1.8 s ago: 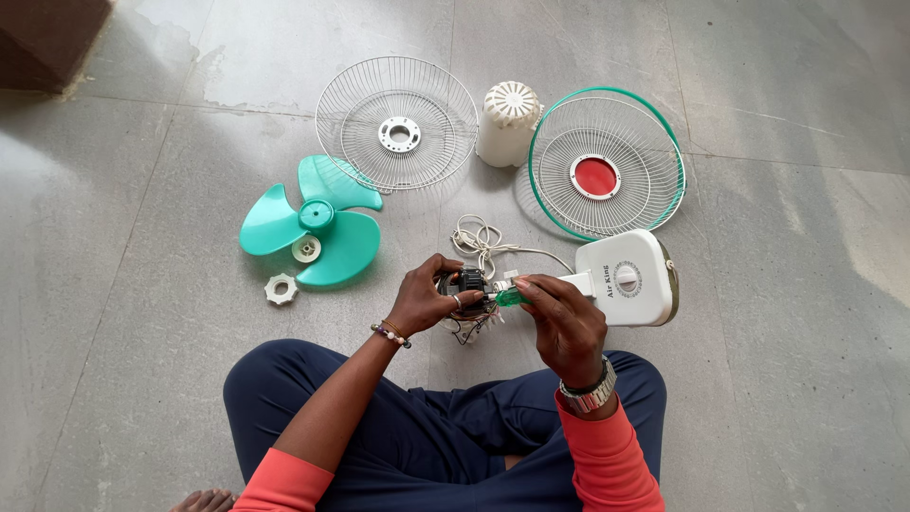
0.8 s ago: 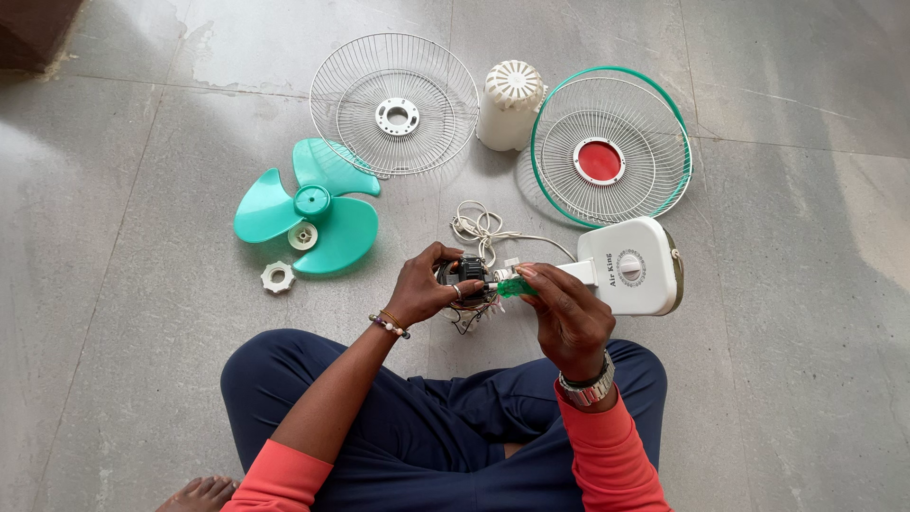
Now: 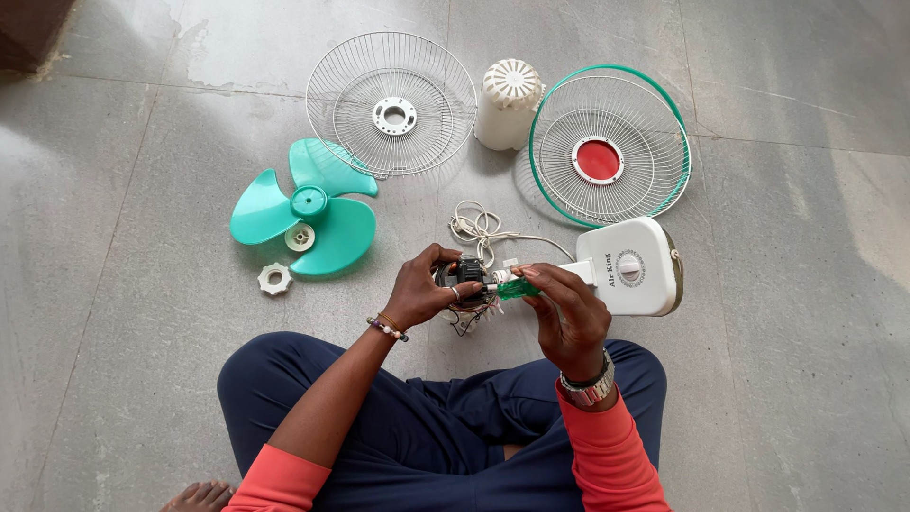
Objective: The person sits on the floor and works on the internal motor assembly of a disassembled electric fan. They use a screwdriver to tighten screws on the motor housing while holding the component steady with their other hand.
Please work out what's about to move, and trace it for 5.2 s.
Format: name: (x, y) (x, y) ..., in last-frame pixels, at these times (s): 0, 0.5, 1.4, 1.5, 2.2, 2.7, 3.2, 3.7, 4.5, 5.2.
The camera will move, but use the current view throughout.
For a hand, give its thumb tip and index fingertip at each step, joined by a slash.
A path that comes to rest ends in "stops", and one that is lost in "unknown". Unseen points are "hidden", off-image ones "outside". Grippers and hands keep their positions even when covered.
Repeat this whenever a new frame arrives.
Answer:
right hand: (525, 289)/(530, 271) (510, 300)/(537, 278) (521, 292)/(529, 271) (521, 291)/(529, 270) (505, 303)/(529, 282) (512, 293)/(516, 271) (508, 295)/(517, 274) (516, 294)/(516, 273) (506, 294)/(529, 268) (519, 291)/(524, 262)

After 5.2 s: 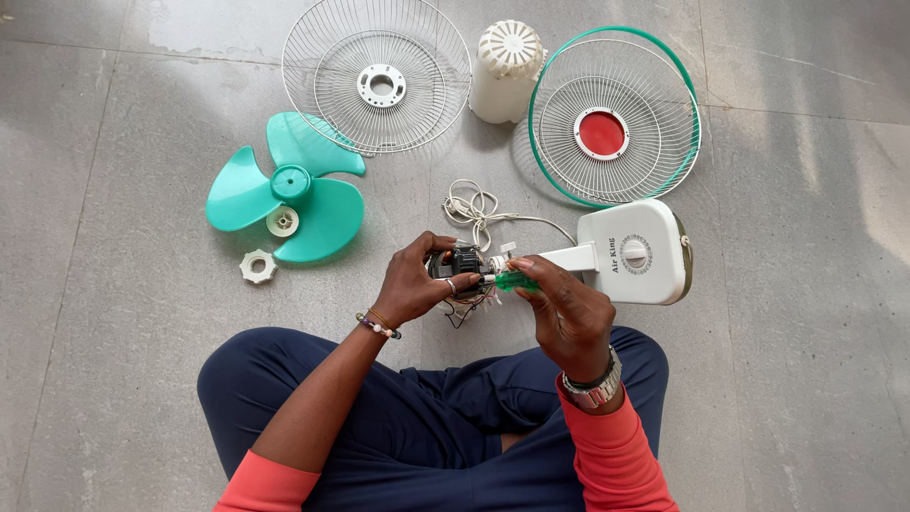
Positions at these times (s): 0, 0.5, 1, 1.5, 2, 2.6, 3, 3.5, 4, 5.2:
green-handled screwdriver: (510, 280) (508, 281) (504, 286) (504, 293) (528, 290) (519, 237) (517, 236) (514, 237) (513, 240) (506, 244)
left hand: (475, 284)/(452, 250) (474, 285)/(451, 252) (473, 284)/(450, 250) (474, 286)/(450, 253) (473, 286)/(448, 255) (474, 294)/(449, 264) (474, 300)/(447, 268) stops
right hand: (519, 285)/(526, 257) (513, 286)/(521, 258) (509, 289)/(520, 261) (507, 298)/(518, 273) (539, 296)/(558, 267) (535, 247)/(554, 216) (530, 250)/(547, 215) (529, 251)/(545, 218) (529, 252)/(544, 221) (498, 266)/(535, 232)

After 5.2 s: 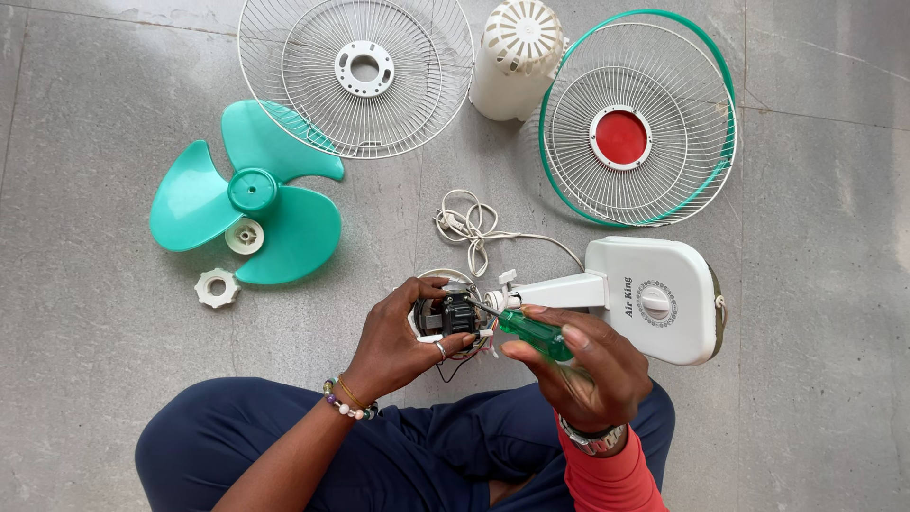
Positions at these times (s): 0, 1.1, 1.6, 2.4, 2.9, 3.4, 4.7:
green-handled screwdriver: (522, 327) (525, 337) (523, 344) (532, 350) (535, 330) (526, 342) (525, 337)
left hand: (469, 345)/(441, 299) (469, 361)/(440, 312) stops
right hand: (509, 349)/(562, 322) (548, 376)/(574, 345) (573, 398)/(568, 380) (553, 360)/(596, 363) (588, 362)/(582, 304) (549, 385)/(562, 354) (556, 373)/(553, 338)

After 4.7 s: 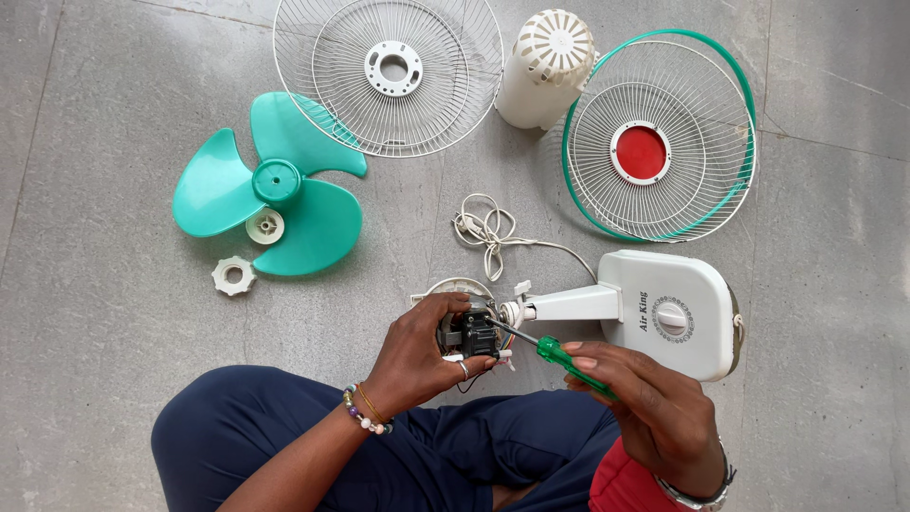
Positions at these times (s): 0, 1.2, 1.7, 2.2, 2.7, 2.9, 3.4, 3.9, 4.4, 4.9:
right hand: (583, 389)/(584, 355) (567, 402)/(575, 370) (571, 374)/(611, 343) (586, 379)/(598, 345) (558, 392)/(584, 347) (601, 387)/(603, 345) (579, 412)/(610, 372) (575, 401)/(601, 364) (577, 382)/(616, 367) (605, 385)/(608, 343)

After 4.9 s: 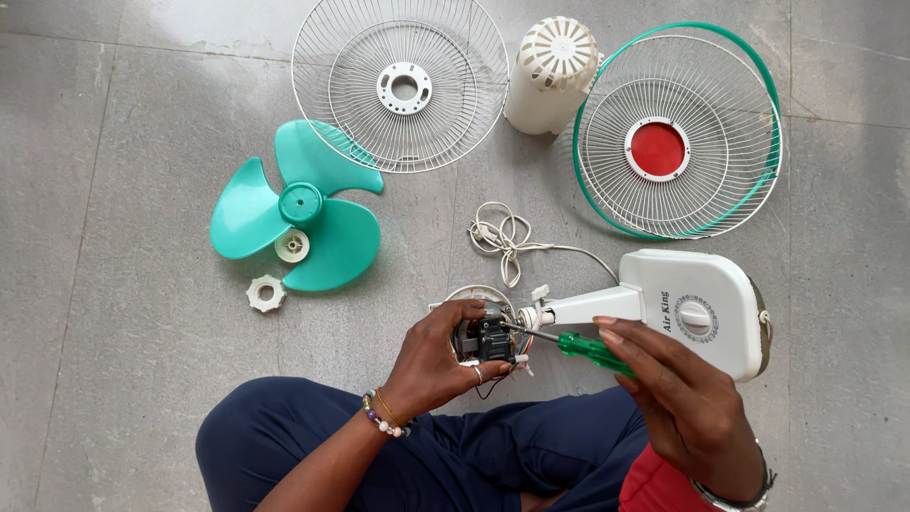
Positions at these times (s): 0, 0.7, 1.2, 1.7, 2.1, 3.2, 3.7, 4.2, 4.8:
green-handled screwdriver: (574, 344) (571, 363) (553, 363) (548, 363) (562, 361) (564, 353) (564, 368) (559, 357) (553, 371)
right hand: (613, 382)/(609, 339) (571, 398)/(622, 367) (586, 402)/(569, 341) (575, 418)/(578, 384) (566, 399)/(604, 352) (599, 395)/(593, 378) (567, 392)/(609, 360) (583, 394)/(588, 361) (588, 431)/(580, 366)

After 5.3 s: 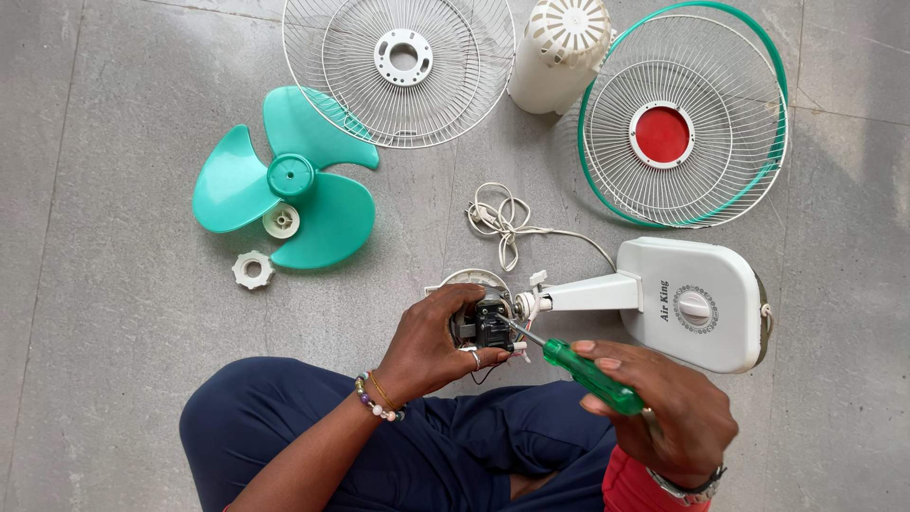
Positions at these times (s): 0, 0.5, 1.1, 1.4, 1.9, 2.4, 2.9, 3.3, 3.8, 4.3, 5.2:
green-handled screwdriver: (567, 360) (552, 353) (552, 352) (555, 346) (550, 347) (533, 364) (530, 368) (520, 369) (522, 371) (523, 370) (512, 363)
right hand: (583, 391)/(611, 354) (563, 381)/(589, 341) (563, 380)/(587, 340) (569, 375)/(593, 335) (558, 377)/(584, 341) (543, 409)/(567, 389) (540, 419)/(563, 402) (531, 416)/(538, 412) (519, 423)/(533, 412) (520, 415)/(527, 412) (527, 419)/(527, 406)

